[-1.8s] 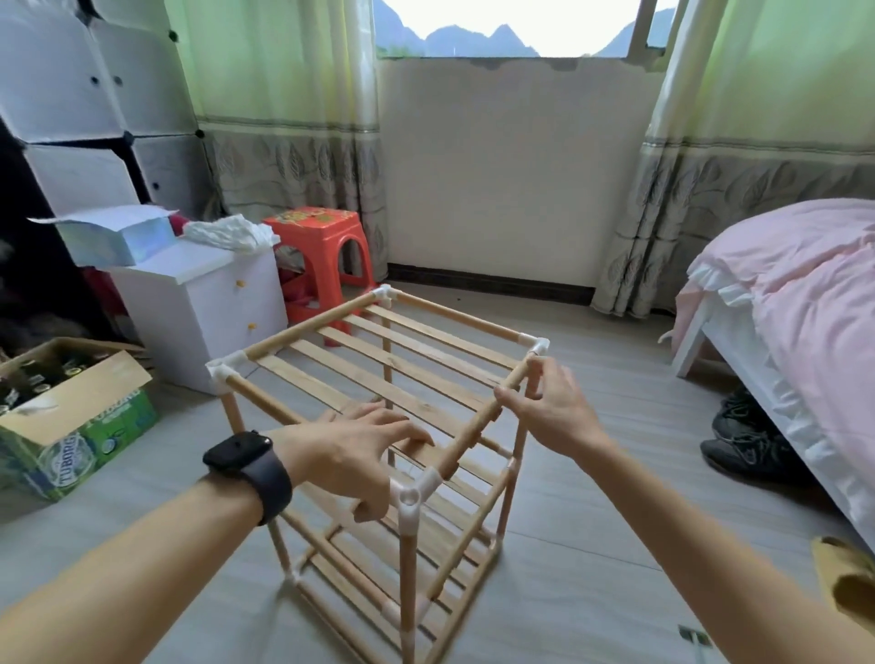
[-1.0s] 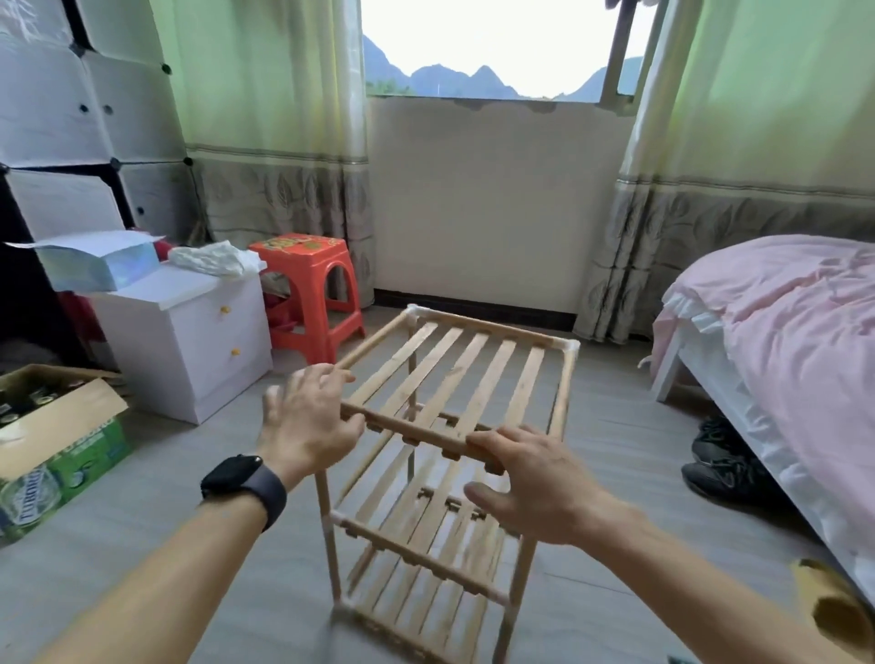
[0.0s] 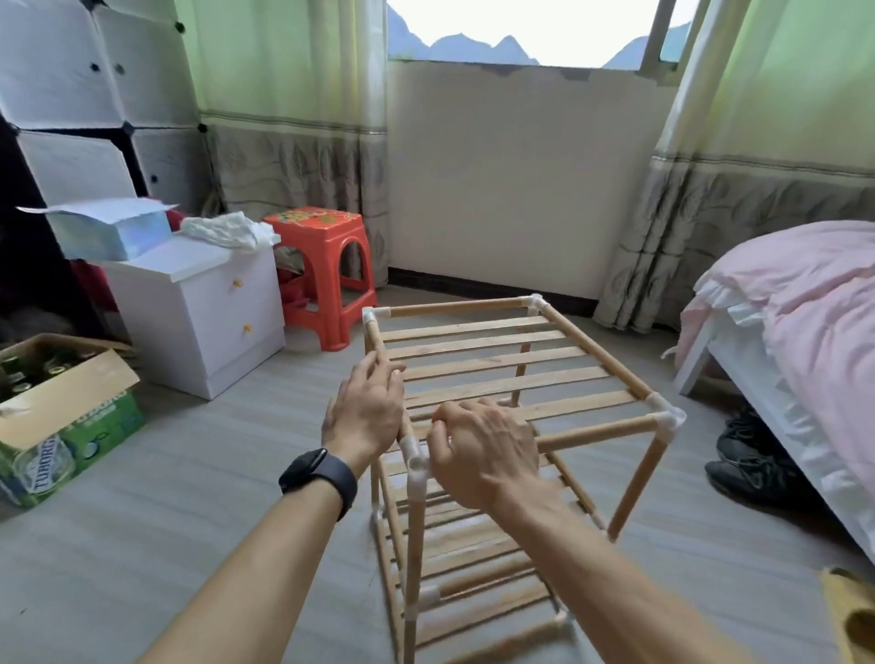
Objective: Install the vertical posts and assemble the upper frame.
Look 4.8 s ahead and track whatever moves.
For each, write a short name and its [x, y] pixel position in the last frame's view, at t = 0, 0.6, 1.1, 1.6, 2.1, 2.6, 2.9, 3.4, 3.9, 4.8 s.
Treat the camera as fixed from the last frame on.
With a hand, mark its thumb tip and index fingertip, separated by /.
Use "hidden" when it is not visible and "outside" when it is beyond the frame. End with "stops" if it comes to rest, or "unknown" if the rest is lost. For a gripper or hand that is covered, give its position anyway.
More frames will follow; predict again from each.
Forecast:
wooden slatted shelf rack: [492, 459] [499, 454] [499, 464] [501, 466] [503, 477] [486, 471] [488, 503] [482, 503] [447, 485] [458, 474]
left hand: [398, 369]/[407, 368] [493, 446]/[474, 406] [426, 418]/[454, 397] [440, 434]/[454, 397] [514, 420]/[495, 419] [388, 385]/[382, 359] [540, 474]/[532, 433] [506, 461]/[483, 440] [323, 399]/[298, 396] [333, 367]/[342, 396]
right hand: [436, 422]/[437, 429] [589, 451]/[583, 394] [581, 434]/[583, 429] [583, 442]/[581, 432] [521, 499]/[548, 453] [582, 474]/[573, 439] [507, 484]/[544, 467] [662, 409]/[629, 424] [544, 442]/[544, 449] [595, 403]/[586, 426]

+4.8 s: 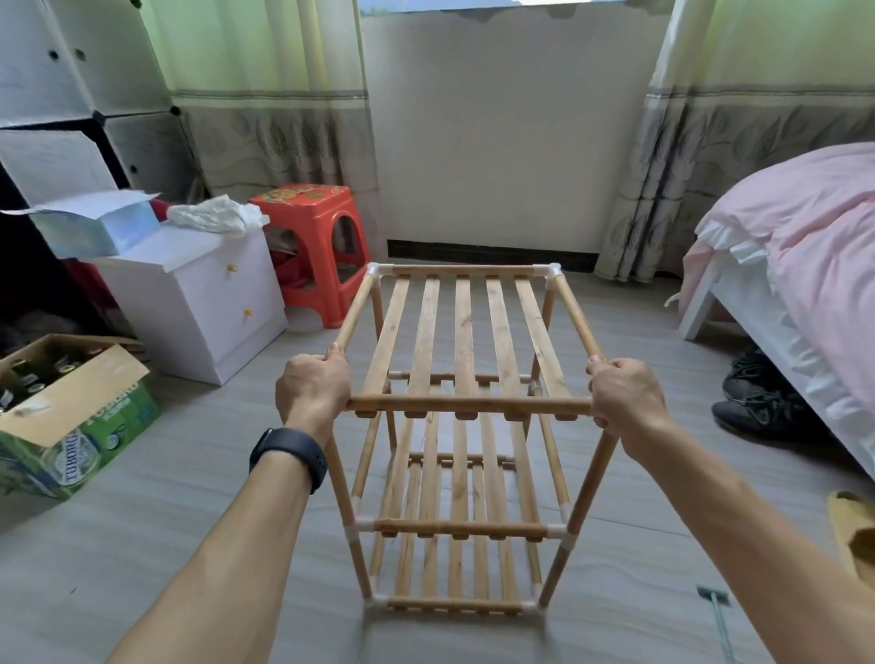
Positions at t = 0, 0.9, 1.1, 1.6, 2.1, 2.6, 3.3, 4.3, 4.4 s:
wooden slatted shelf rack: [462, 431] [496, 402] [497, 404] [494, 399] [496, 408] [502, 456] [560, 449] [556, 456] [554, 448]
left hand: [330, 338]/[343, 366] [382, 316]/[395, 355] [380, 319]/[387, 359] [380, 312]/[386, 357] [374, 341]/[388, 371] [422, 366]/[423, 377] [448, 350]/[462, 366] [444, 371]/[455, 417] [441, 361]/[445, 412]
right hand: [594, 351]/[586, 375] [618, 324]/[610, 362] [618, 326]/[614, 366] [619, 322]/[618, 367] [624, 311]/[640, 317] [486, 435]/[518, 400] [564, 431]/[574, 382] [529, 361]/[543, 368] [510, 341]/[518, 330]

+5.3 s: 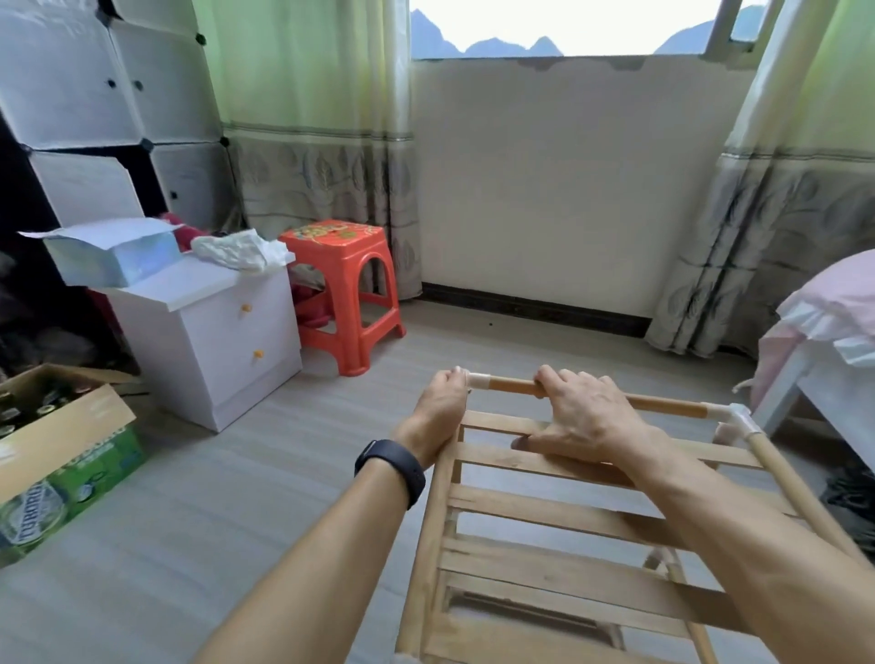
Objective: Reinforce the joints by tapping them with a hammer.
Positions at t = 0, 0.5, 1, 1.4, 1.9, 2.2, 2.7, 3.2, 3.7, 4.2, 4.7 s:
wooden slatted shelf rack: [588, 541] [591, 550] [588, 542] [585, 569] [564, 603] [535, 553] [515, 488] stops
left hand: [462, 363]/[472, 381] [458, 368]/[475, 374] [460, 361]/[475, 375] [460, 366]/[452, 357] outside/[729, 626] [656, 550]/[629, 530] outside/[722, 633] outside/[630, 643] outside/[612, 652] outside/[621, 650] outside
right hand: [508, 437]/[534, 391] [499, 370]/[528, 402] [508, 371]/[531, 396] [530, 475]/[542, 412] outside/[727, 624] [713, 595]/[673, 555] outside outside outside outside outside

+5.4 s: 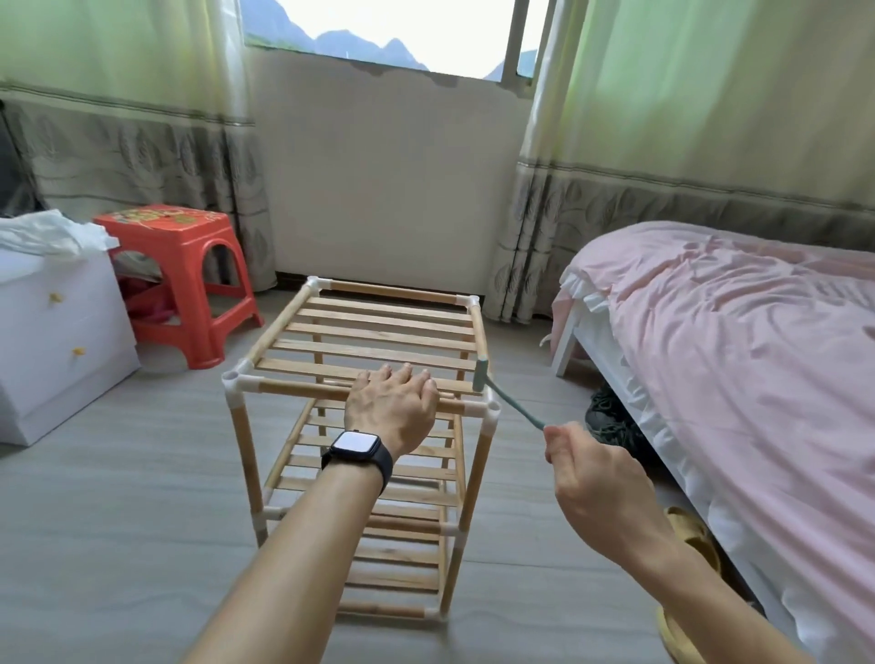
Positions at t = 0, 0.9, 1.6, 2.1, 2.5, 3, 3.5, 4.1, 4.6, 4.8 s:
wooden slatted shelf rack: [376, 424] [373, 425] [365, 445] [370, 450] [371, 445] stops
small green hammer: [510, 401] [496, 410] hidden [303, 590] hidden hidden hidden hidden hidden hidden
left hand: [431, 381]/[426, 364] [427, 382]/[424, 370] [358, 412]/[364, 381] [353, 419]/[358, 381] [352, 420]/[356, 381] [352, 420]/[353, 377] [352, 419]/[356, 378] [334, 421]/[333, 374] stops
right hand: [551, 423]/[551, 461] [546, 437]/[550, 477] [472, 476]/[470, 524] [479, 487]/[482, 533] [478, 484]/[486, 523] [474, 479]/[478, 516] [483, 465]/[487, 501] [450, 460]/[457, 496] [464, 450]/[458, 485] [457, 474]/[459, 518]

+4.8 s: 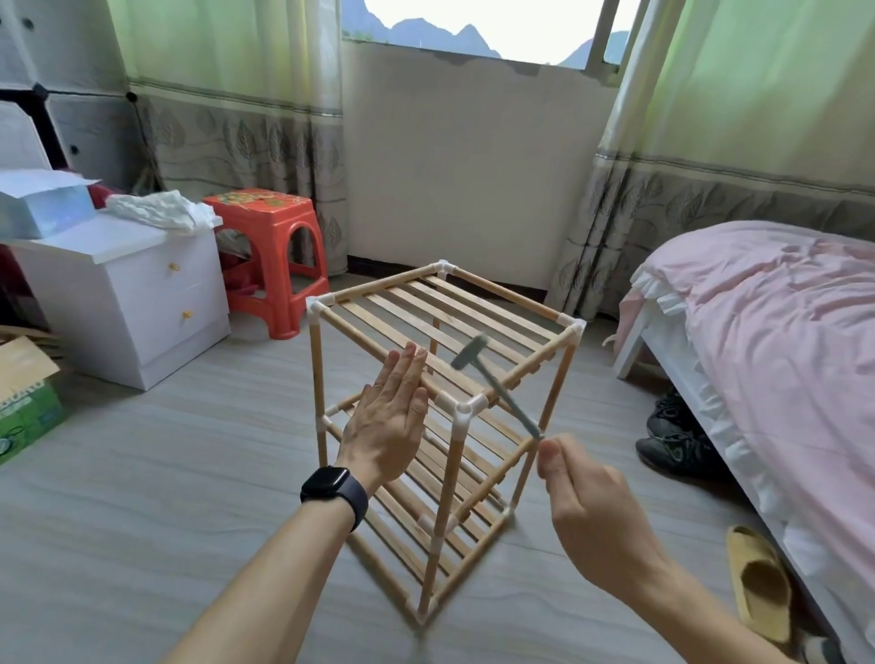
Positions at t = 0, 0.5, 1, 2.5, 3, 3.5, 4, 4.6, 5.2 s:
wooden slatted shelf rack: [437, 418] [440, 421] [439, 424] [395, 432] [393, 430] [393, 430] [390, 428] [405, 426] [424, 428]
small green hammer: [499, 389] [562, 363] [554, 376] [563, 378] [539, 425] [571, 348] [573, 364] [571, 345] [514, 348]
left hand: [420, 388]/[420, 347] [421, 389]/[422, 349] [473, 429]/[462, 406] [455, 385]/[446, 369] [454, 386]/[451, 370] [455, 381]/[462, 368] [459, 380]/[461, 371] [465, 395]/[468, 400] [391, 344]/[386, 327]
right hand: [539, 443]/[538, 483] [577, 429]/[571, 460] [579, 420]/[571, 458] [607, 434]/[603, 480] [577, 467]/[586, 514] [607, 397]/[594, 435] [589, 424]/[587, 460] [597, 385]/[583, 418] [545, 385]/[531, 394]

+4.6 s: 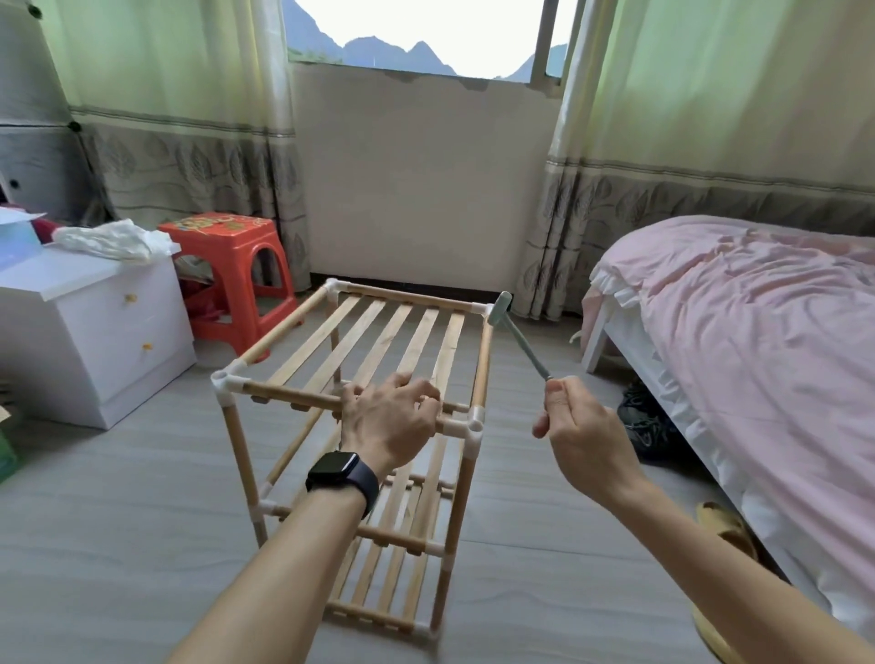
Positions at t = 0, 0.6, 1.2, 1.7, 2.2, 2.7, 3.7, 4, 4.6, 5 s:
wooden slatted shelf rack: [376, 435] [395, 435] [388, 436] [383, 433] [382, 437] [382, 436] [366, 435] stops
small green hammer: [524, 342] [474, 350] [451, 351] [532, 418] [600, 347] [532, 410] [483, 427] [487, 429] [583, 317] [499, 384]
left hand: [431, 399]/[436, 404] [357, 356]/[351, 340] [419, 377]/[420, 360] [433, 390]/[419, 388] [431, 389]/[417, 378] [428, 388]/[416, 378] [414, 398]/[414, 372] [407, 400]/[411, 384] stops
right hand: [550, 377]/[541, 409] [506, 382]/[494, 393] [484, 381]/[483, 404] [575, 459]/[578, 497] [606, 420]/[602, 452] [576, 444]/[584, 493] [526, 468]/[537, 508] [529, 461]/[543, 503] [579, 403]/[569, 441] [522, 435]/[528, 477]

